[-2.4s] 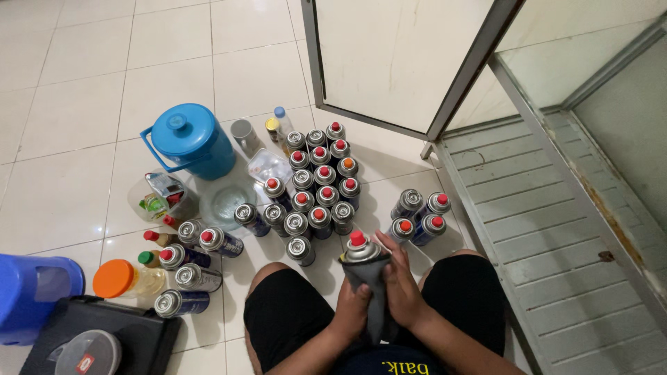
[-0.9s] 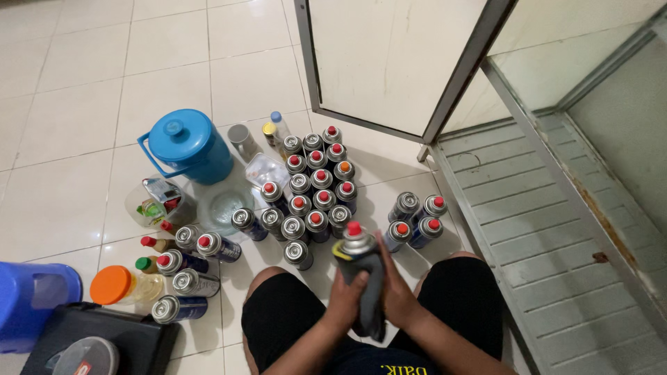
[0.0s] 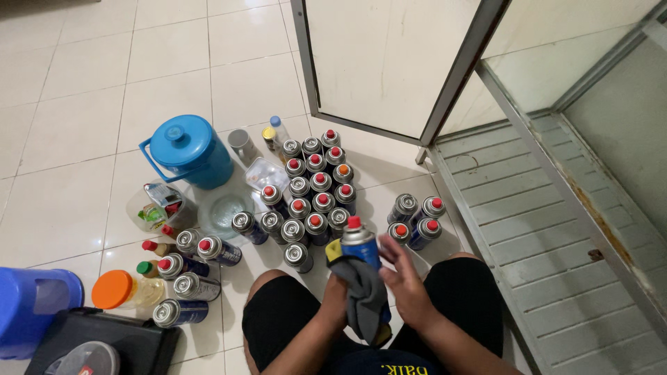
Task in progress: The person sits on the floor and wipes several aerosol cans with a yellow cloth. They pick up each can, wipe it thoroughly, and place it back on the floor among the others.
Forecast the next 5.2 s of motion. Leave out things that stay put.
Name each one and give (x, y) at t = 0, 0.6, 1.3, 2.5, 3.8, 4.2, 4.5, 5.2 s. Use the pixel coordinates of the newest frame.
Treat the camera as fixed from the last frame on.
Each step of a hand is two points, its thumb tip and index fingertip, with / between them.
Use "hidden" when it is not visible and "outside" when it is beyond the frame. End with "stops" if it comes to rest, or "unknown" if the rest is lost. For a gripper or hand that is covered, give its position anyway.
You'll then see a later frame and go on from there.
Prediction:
yellow and gray cloth: (360, 290) (367, 288) (375, 305) (341, 283) (367, 275) (361, 282) (360, 288) (362, 295)
blue aerosol can with red cap: (363, 256) (379, 261) (404, 277) (368, 299) (378, 296) (377, 293) (382, 292) (396, 311)
left hand: (345, 268)/(364, 267) (362, 277)/(372, 271) (391, 289)/(400, 277) (346, 261)/(353, 257) (384, 283)/(374, 254) (371, 276)/(367, 259) (357, 270)/(365, 260) (355, 261)/(373, 261)
right hand: (389, 268)/(386, 240) (380, 274)/(380, 256) (411, 296)/(412, 253) (361, 323)/(373, 285) (365, 303)/(383, 244) (362, 312)/(377, 240) (373, 313)/(373, 251) (390, 302)/(369, 265)

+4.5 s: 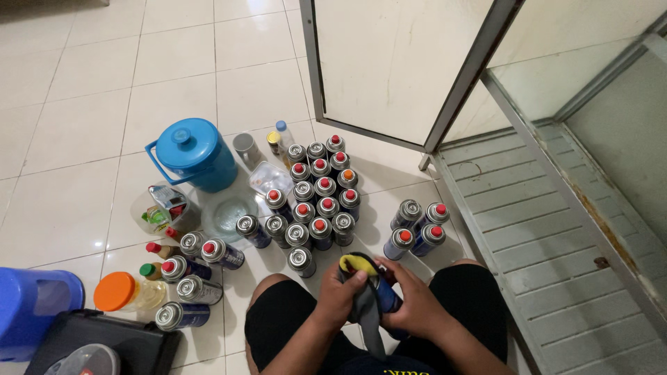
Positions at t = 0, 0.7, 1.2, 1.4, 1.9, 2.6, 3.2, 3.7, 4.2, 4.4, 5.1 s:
yellow and gray cloth: (365, 294) (366, 301) (363, 279) (366, 286) (357, 294) (370, 326) (358, 311) (352, 286) (345, 284) (344, 284) (335, 284)
blue aerosol can with red cap: (387, 299) (401, 317) (394, 275) (400, 268) (384, 288) (398, 293) (387, 287) (418, 173) (421, 179) (426, 183) (430, 191)
left hand: (362, 276)/(370, 267) (361, 267)/(378, 267) (359, 271)/(367, 261) (366, 277)/(371, 281) (356, 280)/(379, 273) (353, 274)/(381, 286) (345, 275)/(362, 280) (335, 262)/(354, 268) (325, 264)/(345, 270) (323, 265)/(343, 270) (311, 266)/(332, 266)
right hand: (377, 319)/(377, 257) (395, 309)/(373, 271) (389, 296)/(399, 254) (393, 285)/(404, 249) (374, 308)/(390, 267) (393, 313)/(412, 269) (392, 307)/(406, 261) (412, 183)/(439, 159) (416, 181)/(434, 163) (420, 191)/(436, 169) (424, 198)/(443, 179)

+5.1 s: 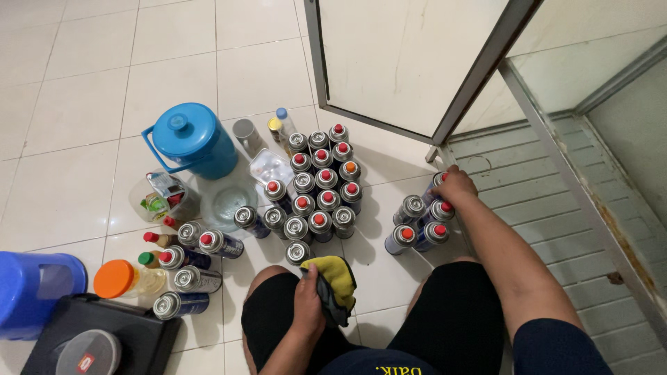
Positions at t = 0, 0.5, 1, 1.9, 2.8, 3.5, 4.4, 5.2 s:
yellow and gray cloth: (333, 284) (332, 286) (324, 290) (317, 296) (297, 279) (358, 279) (374, 299) (366, 298)
blue aerosol can with orange-red cap: (321, 226) (321, 226) (321, 226) (319, 226) (349, 285) (385, 302) (401, 308) (385, 307)
left hand: (309, 265)/(331, 266) (307, 267)/(329, 266) (296, 270)/(318, 267) (290, 275)/(311, 271) (272, 273)/(293, 265) (363, 305)/(375, 275) (373, 315)/(387, 300) (385, 357)/(378, 266)
right hand: (430, 193)/(451, 173) (425, 174)/(445, 153) (318, 240)/(320, 202) (317, 241)/(309, 217) (356, 294)/(367, 242) (376, 316)/(400, 277) (425, 311)/(431, 266) (394, 340)/(408, 289)

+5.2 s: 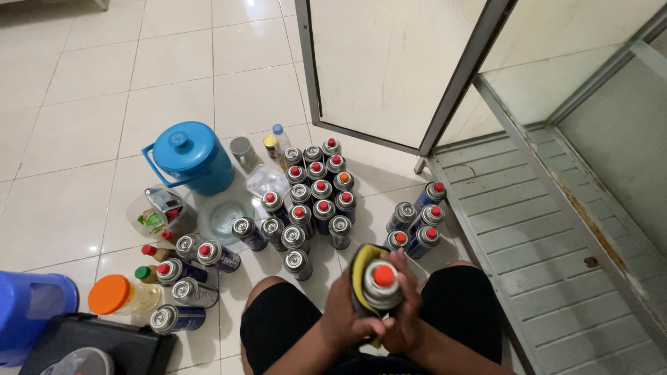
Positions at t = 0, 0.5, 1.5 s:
yellow and gray cloth: (364, 281) (344, 285) (370, 294)
blue aerosol can with orange-red cap: (381, 290) (350, 273) (380, 273)
left hand: (383, 331)/(374, 254) (346, 282)/(340, 242) (392, 303)/(388, 284)
right hand: (391, 320)/(402, 272) (347, 321)/(380, 240) (398, 280)/(385, 249)

